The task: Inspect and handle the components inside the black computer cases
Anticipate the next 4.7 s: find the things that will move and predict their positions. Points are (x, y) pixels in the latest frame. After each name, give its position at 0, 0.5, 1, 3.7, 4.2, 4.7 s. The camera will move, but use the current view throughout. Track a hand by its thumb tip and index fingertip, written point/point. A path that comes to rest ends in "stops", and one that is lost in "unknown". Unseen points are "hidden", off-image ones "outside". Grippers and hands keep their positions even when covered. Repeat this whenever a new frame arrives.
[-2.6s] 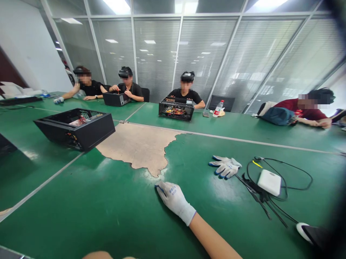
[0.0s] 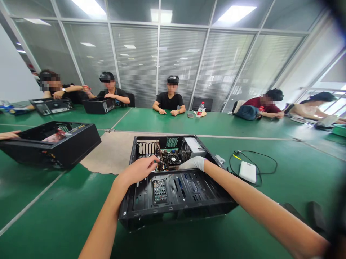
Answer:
black computer case with perforated panel: hidden hidden hidden (158, 113) (147, 151) (169, 163)

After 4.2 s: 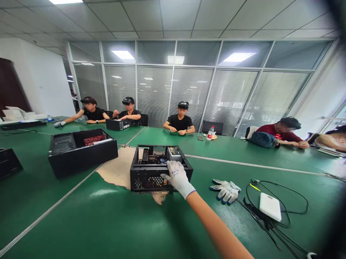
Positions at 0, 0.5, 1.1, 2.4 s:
black computer case with perforated panel: (161, 168) (181, 181) (205, 201) (202, 209)
right hand: (164, 173)/(168, 162) (184, 187)/(185, 179) (200, 194)/(200, 200) unknown

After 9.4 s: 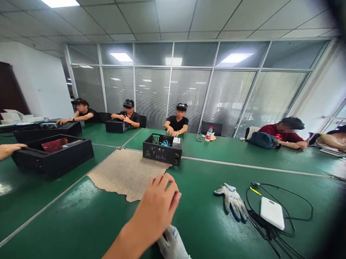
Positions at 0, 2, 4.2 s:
black computer case with teal fan: (163, 149) (183, 212) (81, 151)
left hand: (174, 189)/(177, 192) (167, 218)/(168, 212) (159, 209)/(159, 199)

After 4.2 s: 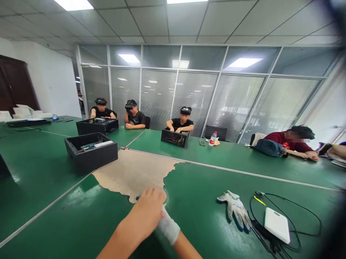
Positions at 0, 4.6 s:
black computer case with red-centered fan: (175, 137) (159, 172)
left hand: (163, 213)/(163, 203) (182, 214)/(181, 208)
right hand: (144, 197)/(140, 198) (161, 189)/(162, 177)

